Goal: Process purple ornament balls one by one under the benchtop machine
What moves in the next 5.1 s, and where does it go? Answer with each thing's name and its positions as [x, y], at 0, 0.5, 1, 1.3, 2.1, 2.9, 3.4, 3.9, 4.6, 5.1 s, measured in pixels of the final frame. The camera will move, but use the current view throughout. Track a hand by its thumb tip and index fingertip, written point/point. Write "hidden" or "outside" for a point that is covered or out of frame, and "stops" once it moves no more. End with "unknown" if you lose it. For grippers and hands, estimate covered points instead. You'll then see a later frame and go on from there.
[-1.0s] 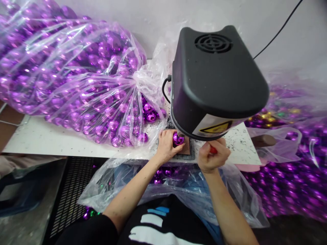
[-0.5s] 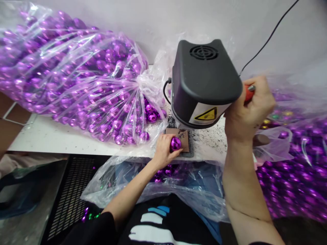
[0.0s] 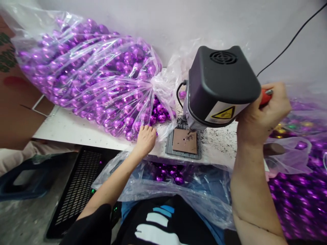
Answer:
red-handled machine lever: [265, 96] [264, 94] [264, 90] [265, 90] [264, 89] [242, 143] [229, 145] [220, 147] [265, 90] [265, 90]
purple ornament ball: hidden [164, 128] [175, 137] [179, 138] [186, 136] [187, 137] [186, 137] [186, 137] [176, 158] hidden
left hand: [157, 134]/[158, 132] [168, 135]/[165, 121] [174, 134]/[177, 131] [184, 144]/[180, 133] [189, 139]/[186, 133] [188, 141]/[186, 132] [189, 141]/[186, 134] [188, 141]/[186, 133] [180, 165]/[181, 145] [167, 126]/[162, 124]
right hand: [256, 79]/[251, 96] [256, 78]/[250, 95] [255, 76]/[248, 92] [254, 75]/[248, 91] [255, 75]/[247, 91] [226, 135]/[231, 130] unknown

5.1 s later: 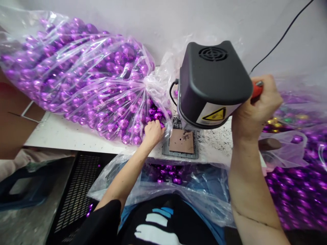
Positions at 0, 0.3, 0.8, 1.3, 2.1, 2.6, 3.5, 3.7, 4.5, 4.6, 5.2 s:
red-handled machine lever: [257, 88] [257, 89] [256, 88] [256, 88] [248, 134] [232, 148] [227, 150] [260, 106] [255, 90] stops
purple ornament ball: [160, 126] [173, 133] [179, 135] [183, 139] [183, 138] [183, 138] [183, 138] [183, 138] hidden hidden hidden
purple ornament ball: hidden [159, 117] [159, 117] [159, 117] [159, 117] [159, 117] [159, 117] [159, 117] [154, 114] [154, 114] [174, 136]
left hand: [163, 127]/[157, 125] [174, 133]/[174, 127] [182, 139]/[179, 128] [185, 143]/[183, 132] [187, 141]/[184, 133] [187, 141]/[184, 133] [187, 141]/[183, 133] [188, 141]/[183, 132] [161, 119]/[158, 115] [162, 122]/[159, 117] [179, 137]/[177, 132]
right hand: [243, 77]/[238, 91] [242, 77]/[238, 90] [242, 78]/[237, 90] [243, 77]/[237, 89] [231, 125]/[236, 121] [216, 139]/[217, 139] [215, 138]/[213, 136] [246, 98]/[241, 103] [240, 77]/[241, 91] [241, 76]/[241, 91] [244, 73]/[241, 89]

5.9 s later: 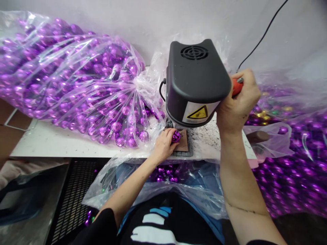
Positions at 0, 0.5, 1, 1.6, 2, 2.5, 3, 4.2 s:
red-handled machine lever: [237, 86] [238, 87] [229, 134] [219, 145] [206, 142] [238, 86] stops
purple ornament ball: [175, 137] [177, 136] [177, 137] [178, 137] [177, 137] [174, 145] hidden hidden
left hand: [178, 141]/[177, 132] [181, 140]/[177, 131] [180, 140]/[177, 132] [180, 140]/[178, 131] [180, 140]/[176, 131] [178, 150]/[176, 138] [152, 133]/[152, 132] [175, 139]/[170, 129]
right hand: [226, 70]/[225, 87] [224, 74]/[223, 87] [215, 127]/[218, 123] [207, 138]/[206, 136] [201, 138]/[200, 134] [226, 74]/[223, 88] [223, 74]/[224, 87] [225, 71]/[225, 87]

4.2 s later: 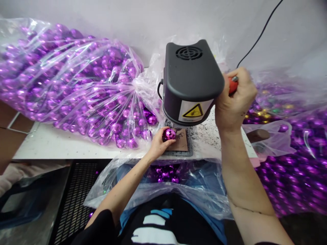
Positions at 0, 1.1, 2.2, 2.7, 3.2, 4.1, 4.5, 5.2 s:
red-handled machine lever: [232, 84] [234, 115] hidden [209, 141] [237, 96] [233, 85] stops
purple ornament ball: [170, 134] [176, 136] [176, 137] [177, 137] [167, 153] hidden hidden hidden
purple ornament ball: [152, 120] [152, 120] [152, 120] [152, 120] [152, 120] [158, 130] [165, 135] [175, 137]
left hand: [174, 139]/[169, 129] [180, 139]/[176, 131] [180, 140]/[177, 131] [181, 140]/[176, 131] [173, 157]/[172, 144] [159, 133]/[160, 123] [166, 134]/[167, 128] [180, 140]/[175, 132]
right hand: [219, 70]/[221, 86] [219, 105]/[221, 108] unknown

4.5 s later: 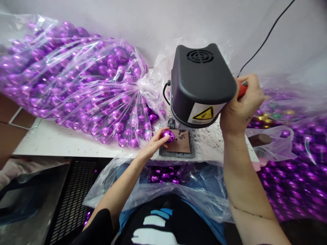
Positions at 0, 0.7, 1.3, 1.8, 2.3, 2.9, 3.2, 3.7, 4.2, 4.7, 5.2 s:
red-handled machine lever: [242, 88] [242, 88] [242, 119] [223, 146] [214, 148] [247, 94] [245, 95] [244, 95] [242, 88] stops
purple ornament ball: [168, 136] [178, 138] [178, 138] [179, 138] [179, 138] [177, 153] [173, 178] hidden hidden hidden hidden
purple ornament ball: hidden hidden hidden hidden hidden hidden hidden [153, 132] [165, 137] [174, 136] [179, 138]
left hand: [170, 135]/[170, 128] [183, 141]/[178, 133] [182, 141]/[178, 133] [183, 142]/[179, 133] [183, 141]/[180, 133] [182, 159]/[180, 142] [155, 140]/[159, 135] [156, 137]/[155, 126] [161, 133]/[166, 129] [177, 141]/[175, 131] [184, 141]/[180, 133]
right hand: [235, 73]/[227, 88] [235, 73]/[228, 88] [227, 109]/[226, 111] [209, 139]/[209, 139] [202, 142]/[199, 139] [236, 80]/[228, 93] [234, 81]/[229, 95] [234, 80]/[229, 93] [231, 76]/[227, 88] stops

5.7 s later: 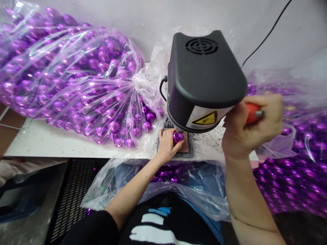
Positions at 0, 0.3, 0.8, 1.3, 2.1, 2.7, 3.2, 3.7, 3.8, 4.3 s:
red-handled machine lever: [252, 114] [232, 145] [228, 149] [223, 150] [250, 86] [248, 87] [250, 86] [250, 85] [249, 85] [251, 89]
purple ornament ball: hidden hidden hidden hidden hidden [147, 126] [161, 135] [173, 136] [176, 138] [177, 136]
left hand: [181, 140]/[178, 132] [181, 140]/[178, 132] [181, 140]/[178, 132] [181, 140]/[179, 134] [180, 147]/[175, 136] [151, 127]/[149, 123] [161, 136]/[161, 129] [177, 141]/[175, 130] [178, 142]/[177, 131] [181, 139]/[178, 130]
right hand: [235, 102]/[232, 107] [217, 135]/[221, 133] [211, 138]/[212, 139] [209, 141]/[208, 141] [236, 73]/[232, 89] [238, 70]/[233, 88] [240, 68]/[234, 88] [242, 71]/[231, 87] [240, 71]/[231, 87] [239, 78]/[231, 91]

